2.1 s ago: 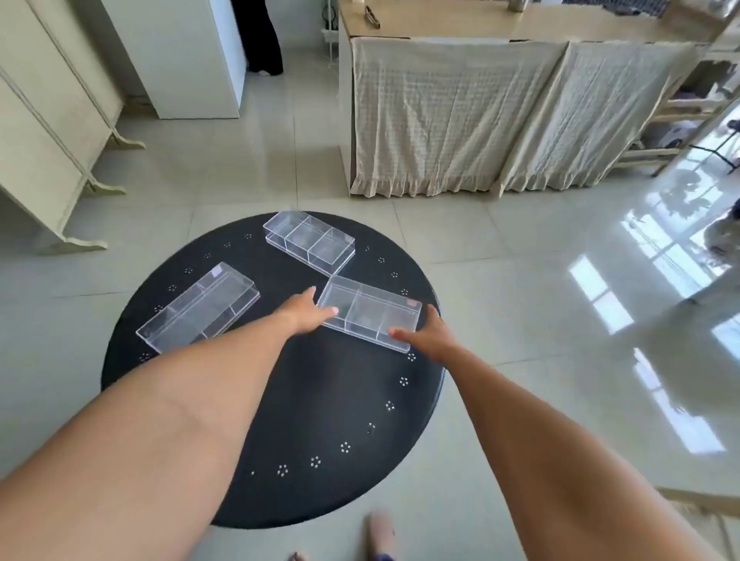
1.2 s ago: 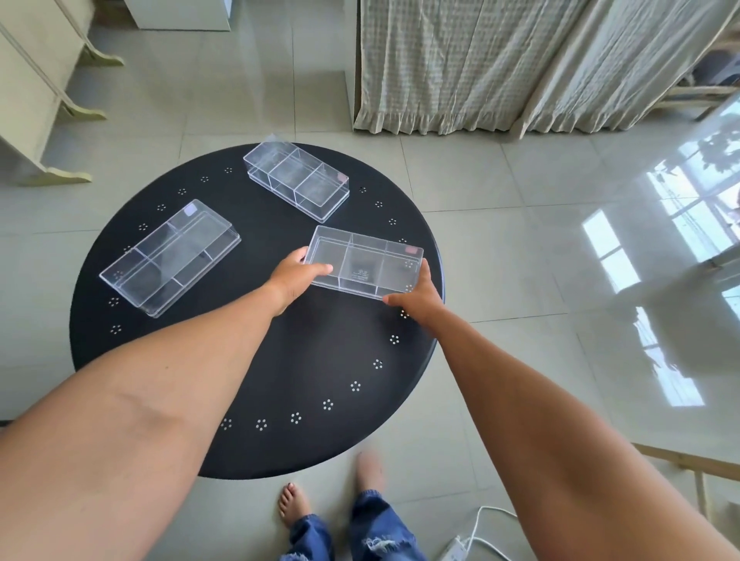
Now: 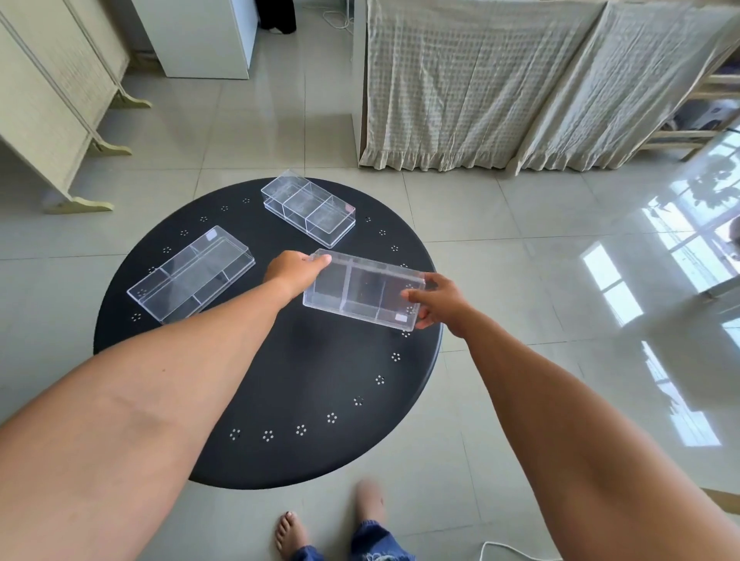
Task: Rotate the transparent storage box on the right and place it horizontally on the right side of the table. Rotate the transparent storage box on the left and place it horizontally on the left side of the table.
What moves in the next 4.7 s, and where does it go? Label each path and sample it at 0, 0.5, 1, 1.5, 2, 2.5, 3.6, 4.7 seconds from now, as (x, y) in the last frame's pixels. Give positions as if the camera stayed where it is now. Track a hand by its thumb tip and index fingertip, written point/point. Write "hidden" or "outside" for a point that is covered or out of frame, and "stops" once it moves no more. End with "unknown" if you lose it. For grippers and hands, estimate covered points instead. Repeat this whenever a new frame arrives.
clear plastic three-compartment box: (364, 290) (374, 287) (372, 288) (373, 290) (373, 290) (383, 280) stops
clear plastic three-compartment box: (192, 275) (192, 275) (192, 275) (192, 275) (192, 275) (192, 275) (194, 276) (171, 251)
left hand: (327, 254)/(317, 268) (337, 278)/(327, 278) (336, 289)/(336, 283) (331, 287)/(334, 291) (326, 286)/(319, 289) (222, 286)/(235, 285) (159, 278)/(130, 296) (111, 243)/(128, 264)
right hand: (403, 298)/(412, 286) (417, 271)/(418, 285) (423, 286)/(413, 287) (426, 290)/(425, 291) (429, 279)/(418, 291) (351, 268)/(339, 275) (212, 229)/(242, 231) (196, 238)/(213, 225)

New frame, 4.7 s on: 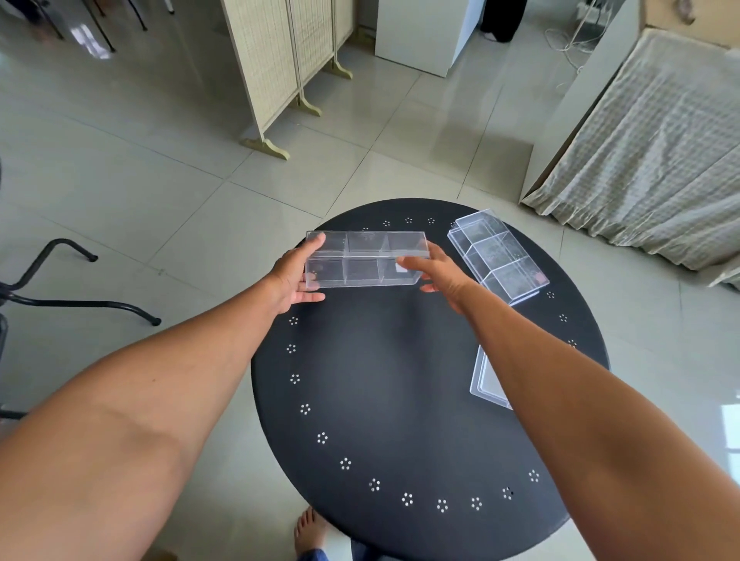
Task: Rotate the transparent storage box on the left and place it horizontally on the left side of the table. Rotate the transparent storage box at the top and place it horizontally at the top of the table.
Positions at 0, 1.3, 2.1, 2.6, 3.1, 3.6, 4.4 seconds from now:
clear plastic three-compartment box: (365, 259) (357, 278) (353, 277) (353, 278) (372, 278) stops
left hand: (328, 237)/(325, 255) (313, 272)/(306, 272) (311, 282)/(311, 273) (311, 275)/(295, 257) (315, 262)/(316, 243) (395, 272)/(397, 257) (494, 208)/(465, 209)
right hand: (399, 263)/(410, 248) (410, 288)/(408, 290) (408, 289)/(397, 292) (410, 291)/(405, 292) (436, 290)/(432, 290) (508, 335)/(506, 334) (553, 270)/(534, 291)

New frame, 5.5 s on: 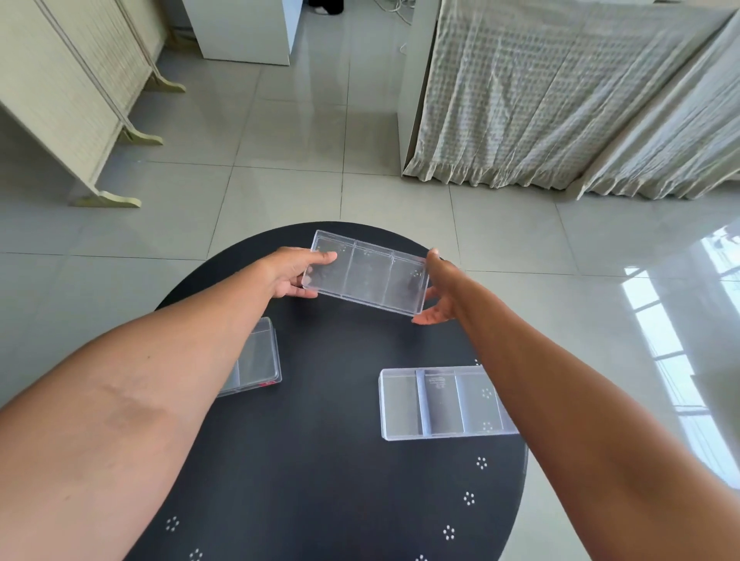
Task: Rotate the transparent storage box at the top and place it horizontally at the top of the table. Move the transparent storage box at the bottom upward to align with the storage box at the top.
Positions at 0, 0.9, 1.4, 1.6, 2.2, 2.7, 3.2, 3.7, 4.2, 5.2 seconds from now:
clear plastic three-compartment box: (445, 403) (445, 403) (445, 403) (445, 403) (445, 403) (445, 403) (445, 403) (445, 403) (446, 407) (318, 470)
clear plastic three-compartment box: (368, 273) (385, 257) (380, 262) (380, 265) (382, 277) stops
left hand: (339, 259)/(327, 262) (310, 267)/(323, 220) (335, 268)/(329, 269) (337, 277)/(330, 264) (339, 288)/(328, 266) (335, 287)/(317, 271) (339, 342)/(347, 329) (390, 401)/(363, 380) (395, 410)/(391, 387) (258, 484)/(264, 457)
right hand: (429, 250)/(414, 278) (433, 256)/(435, 259) (434, 255)/(426, 250) (436, 272)/(421, 256) (436, 284)/(426, 263) (449, 292)/(443, 271) (489, 352)/(488, 340) (517, 416)/(525, 398) (514, 427)/(489, 405) (394, 489)/(365, 472)

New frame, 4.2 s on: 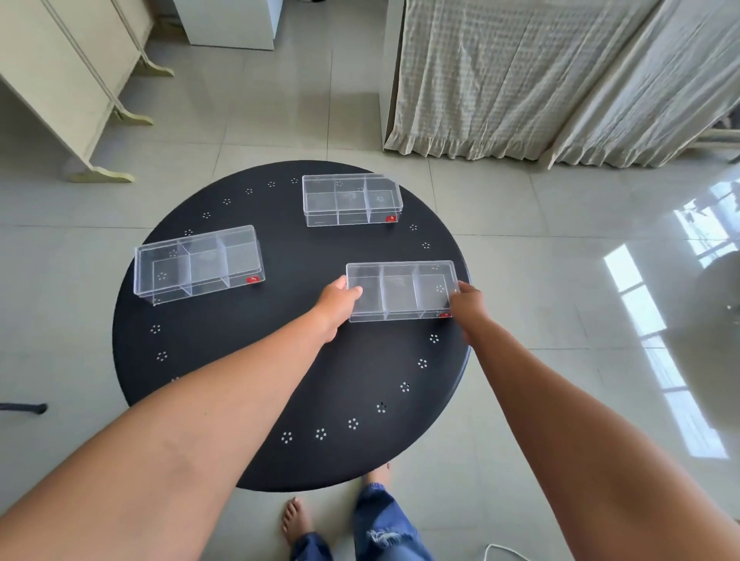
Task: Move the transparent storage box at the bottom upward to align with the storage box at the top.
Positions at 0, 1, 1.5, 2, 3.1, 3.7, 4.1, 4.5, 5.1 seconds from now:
clear plastic three-compartment box: (401, 290) (295, 333) stops
clear plastic three-compartment box: (199, 264) (199, 264) (199, 264) (199, 264) (199, 264) (203, 264) (210, 260) (264, 254) (296, 270)
left hand: (358, 290)/(357, 282) (244, 339)/(249, 328) (241, 343)/(250, 328) (244, 339)/(252, 323) (153, 302)/(169, 281) (149, 271)/(123, 272) (158, 266)/(164, 263) (205, 258)/(208, 257) (238, 270)/(238, 269)
right hand: (456, 302)/(437, 289) (355, 343)/(332, 334) (353, 343)/(342, 347) (355, 337)/(337, 340) (320, 274)/(319, 274) (249, 251)/(244, 256) (258, 246)/(253, 251) (311, 244)/(311, 253) (345, 260)/(334, 270)

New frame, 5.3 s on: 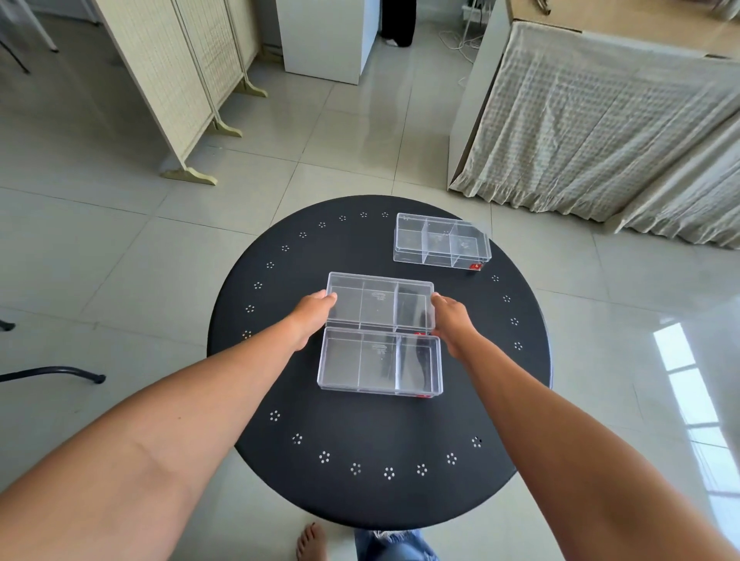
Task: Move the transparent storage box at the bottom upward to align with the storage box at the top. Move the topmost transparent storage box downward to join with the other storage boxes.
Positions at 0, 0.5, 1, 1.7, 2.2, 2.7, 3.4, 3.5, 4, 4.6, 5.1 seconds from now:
clear plastic three-compartment box: (442, 242) (442, 242) (442, 242) (442, 242) (442, 242) (440, 240) (414, 238) (405, 240) (384, 255) stops
left hand: (334, 294)/(325, 291) (331, 285)/(332, 295) (335, 280)/(333, 294) (332, 278)/(332, 288) (362, 239)/(353, 243) (410, 222)/(392, 222) (377, 219)/(368, 223) (367, 222)/(359, 226) (340, 241)/(336, 243) (337, 249)/(337, 259) (336, 250)/(341, 262)
right hand: (433, 302)/(419, 312) (439, 300)/(429, 312) (439, 302)/(424, 318) (442, 295)/(429, 315) (488, 279)/(494, 277) (493, 249)/(494, 253) (463, 241)/(450, 240) (455, 243)/(443, 244) (435, 250)/(421, 262) stops

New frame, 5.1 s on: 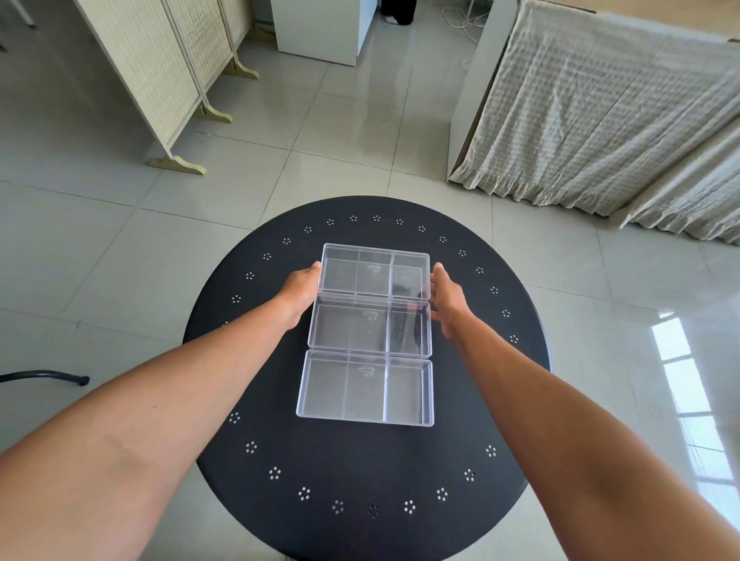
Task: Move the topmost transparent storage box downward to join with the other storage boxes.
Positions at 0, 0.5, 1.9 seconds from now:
clear plastic three-compartment box: (375, 273) (376, 274) (367, 322)
left hand: (320, 263)/(326, 275) (321, 264)/(321, 275) (329, 430)/(352, 431)
right hand: (434, 266)/(417, 280) (437, 264)/(420, 278) (432, 444)/(416, 453)

